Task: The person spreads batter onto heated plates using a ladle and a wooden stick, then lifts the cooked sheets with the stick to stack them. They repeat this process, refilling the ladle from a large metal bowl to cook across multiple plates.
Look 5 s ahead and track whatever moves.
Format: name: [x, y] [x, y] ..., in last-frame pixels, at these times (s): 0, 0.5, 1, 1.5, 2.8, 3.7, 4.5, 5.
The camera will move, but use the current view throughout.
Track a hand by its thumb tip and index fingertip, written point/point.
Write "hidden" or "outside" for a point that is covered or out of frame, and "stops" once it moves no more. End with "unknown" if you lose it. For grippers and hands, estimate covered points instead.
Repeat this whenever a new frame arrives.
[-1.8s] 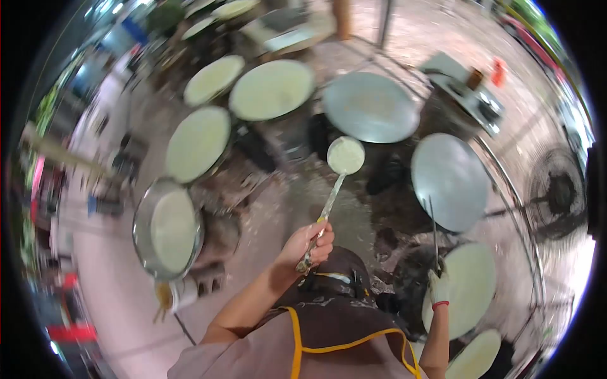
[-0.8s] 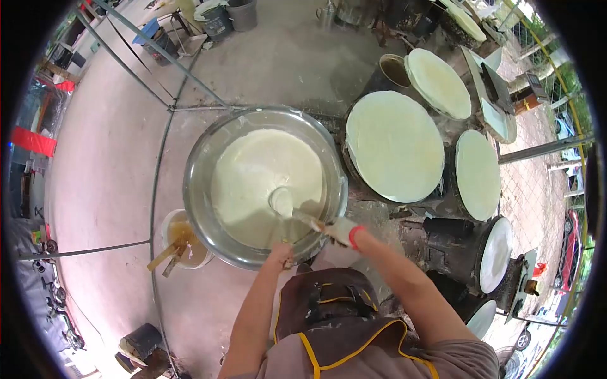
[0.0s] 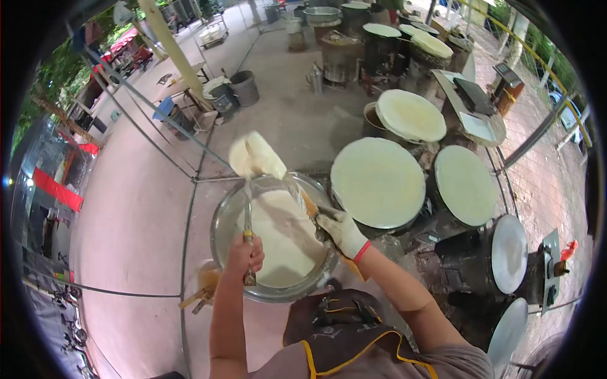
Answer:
long-handled metal ladle: [248, 201] [475, 265] [526, 349] [525, 350] [529, 315] [523, 298] [527, 297] [500, 321]
flat wooden spreading stick: [305, 201] [490, 274] [509, 353] [495, 372] [511, 348] [508, 358] [517, 340] [514, 341]
left hand: [256, 240]/[253, 242] [453, 310]/[450, 305] [521, 349]/[523, 347] [514, 351]/[515, 350] [525, 298]/[530, 300] [516, 286]/[523, 286] [516, 310]/[515, 308] [487, 330]/[492, 324]
right hand: [318, 218]/[313, 212] [483, 311]/[481, 301] [497, 367]/[502, 362] [493, 373]/[493, 373] [509, 349]/[506, 347] [510, 356]/[508, 355] [515, 345]/[512, 343] [511, 350]/[508, 349]

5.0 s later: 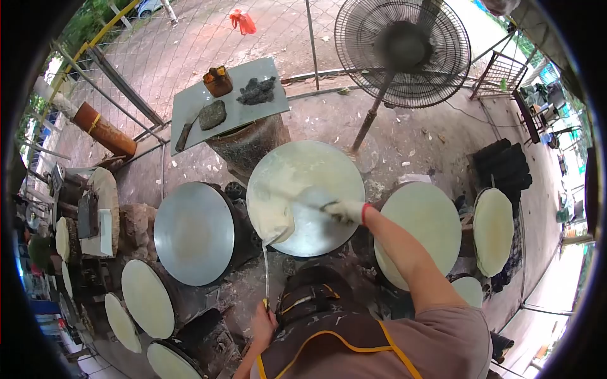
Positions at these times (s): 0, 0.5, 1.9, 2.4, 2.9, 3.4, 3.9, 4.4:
long-handled metal ladle: [267, 264] [271, 268] [170, 301] [213, 315] [266, 320] [259, 306] [265, 297] [285, 298]
flat wooden spreading stick: [311, 204] [318, 222] [267, 267] [321, 273] [324, 275] [345, 241] [359, 239] [340, 225]
left hand: [270, 311]/[263, 303] [274, 313]/[266, 303] [186, 337]/[187, 329] [223, 349]/[227, 342] [276, 358]/[277, 347] [264, 347]/[267, 338] [262, 332]/[266, 327] [284, 326]/[285, 325]
right hand: [327, 210]/[324, 212] [336, 225]/[336, 228] [267, 277]/[273, 275] [320, 284]/[320, 281] [335, 291]/[337, 286] [343, 255]/[347, 242] [351, 251]/[352, 243] [349, 233]/[347, 226]

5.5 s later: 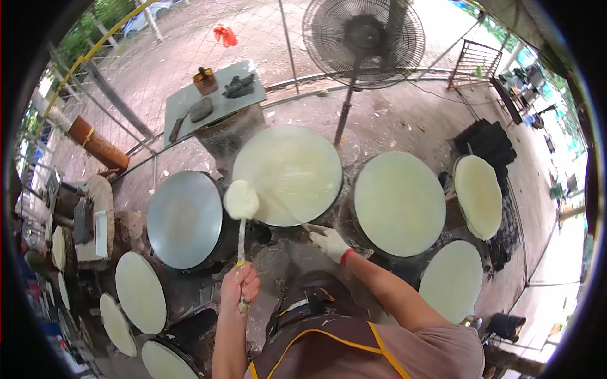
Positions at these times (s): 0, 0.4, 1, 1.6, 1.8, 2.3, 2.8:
long-handled metal ladle: [242, 237] [161, 218] [165, 206] [148, 214] [145, 220] [141, 241] [138, 258]
flat wooden spreading stick: [304, 225] [253, 221] [197, 215] [179, 214] [178, 215] [171, 219] [172, 218]
left hand: [245, 264]/[248, 265] [182, 255]/[182, 254] [165, 233]/[164, 229] [147, 246]/[144, 231] [142, 250]/[139, 236] [138, 272]/[136, 262] [146, 292]/[139, 282]
right hand: [311, 235]/[307, 227] [259, 235]/[259, 227] [202, 227]/[207, 221] [181, 224]/[185, 222] [182, 226]/[188, 222] [174, 224]/[183, 222] [178, 221]/[182, 220]

